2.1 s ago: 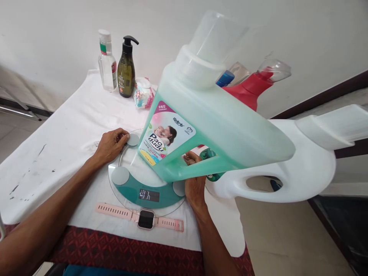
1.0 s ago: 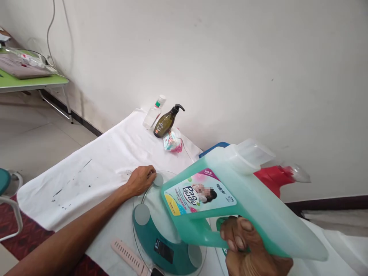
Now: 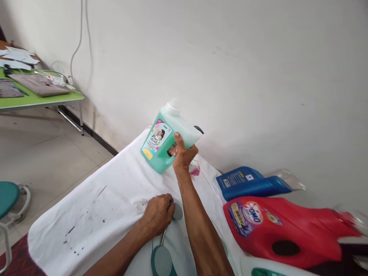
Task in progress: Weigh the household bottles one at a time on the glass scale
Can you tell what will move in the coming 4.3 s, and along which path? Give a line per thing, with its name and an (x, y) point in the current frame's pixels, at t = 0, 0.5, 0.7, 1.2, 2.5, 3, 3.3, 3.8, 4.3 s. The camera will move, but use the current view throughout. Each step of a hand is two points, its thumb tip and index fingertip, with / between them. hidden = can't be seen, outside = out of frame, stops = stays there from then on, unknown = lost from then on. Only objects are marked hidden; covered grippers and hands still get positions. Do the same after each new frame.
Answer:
white detergent bottle: (270, 268) (270, 268) (270, 268) (270, 268) (256, 246) (261, 248) stops
right hand: (175, 131)/(177, 143) (248, 194)/(268, 197) (263, 210)/(313, 226) unknown

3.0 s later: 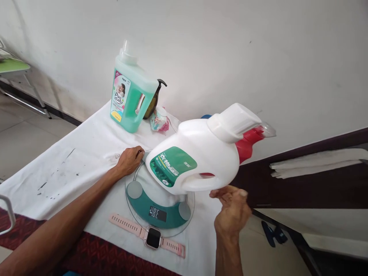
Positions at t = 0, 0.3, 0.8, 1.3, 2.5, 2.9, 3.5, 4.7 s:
white detergent bottle: (195, 157) (195, 157) (195, 157) (195, 157) (197, 154) (211, 114) (120, 95) (120, 95)
red OMO detergent bottle: (246, 146) (246, 146) (246, 146) (246, 146) (246, 146) (246, 146) (246, 146) (228, 149)
right hand: (245, 191)/(219, 188) (211, 192)/(198, 200) (201, 189)/(198, 203) (198, 189)/(197, 202) (224, 160)/(222, 181) (227, 117)/(227, 142) (132, 87)/(140, 107) (233, 148)/(231, 162)

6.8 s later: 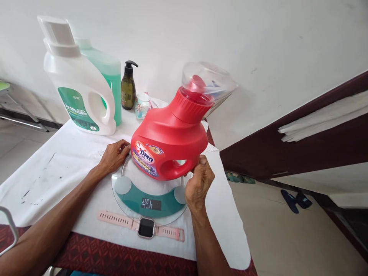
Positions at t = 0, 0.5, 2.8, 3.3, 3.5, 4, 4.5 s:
red OMO detergent bottle: (170, 140) (170, 140) hidden (53, 119) (71, 121) (66, 114) (66, 114)
blue shampoo bottle: (195, 105) (195, 105) (195, 105) (195, 105) (195, 105) (195, 105) (203, 107)

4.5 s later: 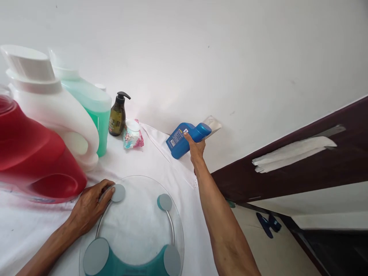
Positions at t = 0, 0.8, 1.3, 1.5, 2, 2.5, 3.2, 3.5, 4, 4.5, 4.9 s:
blue shampoo bottle: (191, 149) (235, 188) (144, 217) (144, 215) (157, 213) stops
left hand: (114, 188)/(114, 191) (109, 190)/(111, 191) (105, 190)/(111, 191) (105, 190)/(111, 190) (107, 191)/(111, 190) (109, 190)/(111, 191) stops

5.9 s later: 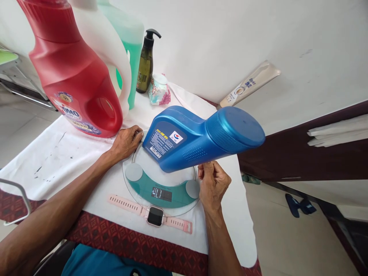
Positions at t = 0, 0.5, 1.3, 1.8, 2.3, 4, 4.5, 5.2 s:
blue shampoo bottle: (192, 139) (192, 139) (192, 139) (204, 109) (154, 85) stops
white tablecloth: (95, 150) (95, 150) (95, 150) (95, 150) (95, 150) (166, 123) (144, 132) (93, 151)
right hand: (206, 157)/(200, 173) (217, 158)/(208, 173) (227, 163)/(211, 138) (200, 93)/(217, 87) (147, 69)/(162, 71) (216, 115)/(221, 114) unknown

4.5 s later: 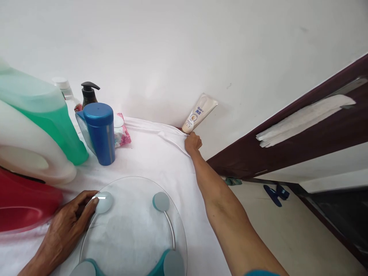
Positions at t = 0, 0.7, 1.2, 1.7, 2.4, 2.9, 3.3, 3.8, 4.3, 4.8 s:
cream conditioner tube: (199, 113) (200, 113) (160, 163) (127, 232) (140, 227) (140, 227) (140, 227) (127, 237) (115, 251) (146, 148)
white tablecloth: (103, 188) (11, 261) (11, 261) (11, 261) (139, 162) (136, 163) (10, 266) stops
left hand: (98, 200)/(98, 196) (98, 199)/(98, 199) (92, 203)/(97, 205) (89, 206)/(94, 205) (96, 202)/(98, 201) (96, 199)/(100, 202) (92, 203)/(97, 204) stops

